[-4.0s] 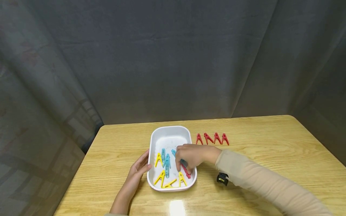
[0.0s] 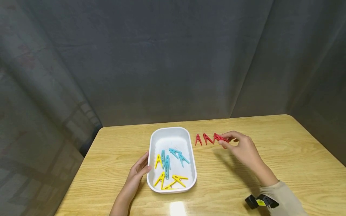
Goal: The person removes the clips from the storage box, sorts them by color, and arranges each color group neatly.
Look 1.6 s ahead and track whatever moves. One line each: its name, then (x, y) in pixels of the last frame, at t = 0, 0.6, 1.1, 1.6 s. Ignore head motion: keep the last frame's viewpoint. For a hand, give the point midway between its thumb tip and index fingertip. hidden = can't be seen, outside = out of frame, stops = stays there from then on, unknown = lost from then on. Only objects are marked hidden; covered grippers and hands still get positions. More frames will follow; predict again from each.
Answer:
red clothespin: (220, 138) (233, 136) (233, 134) (231, 137)
right hand: (223, 141) (236, 135) (237, 135) (235, 138)

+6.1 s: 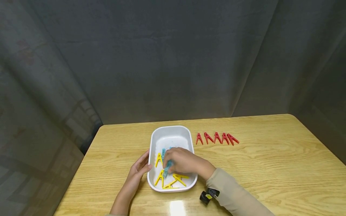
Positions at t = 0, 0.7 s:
light blue clothespin: (167, 170) (172, 161)
right hand: (167, 173) (176, 164)

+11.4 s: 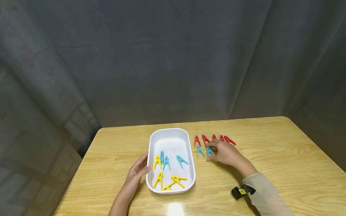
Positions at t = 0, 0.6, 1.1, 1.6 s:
right hand: (209, 154) (208, 152) (207, 147) (199, 148)

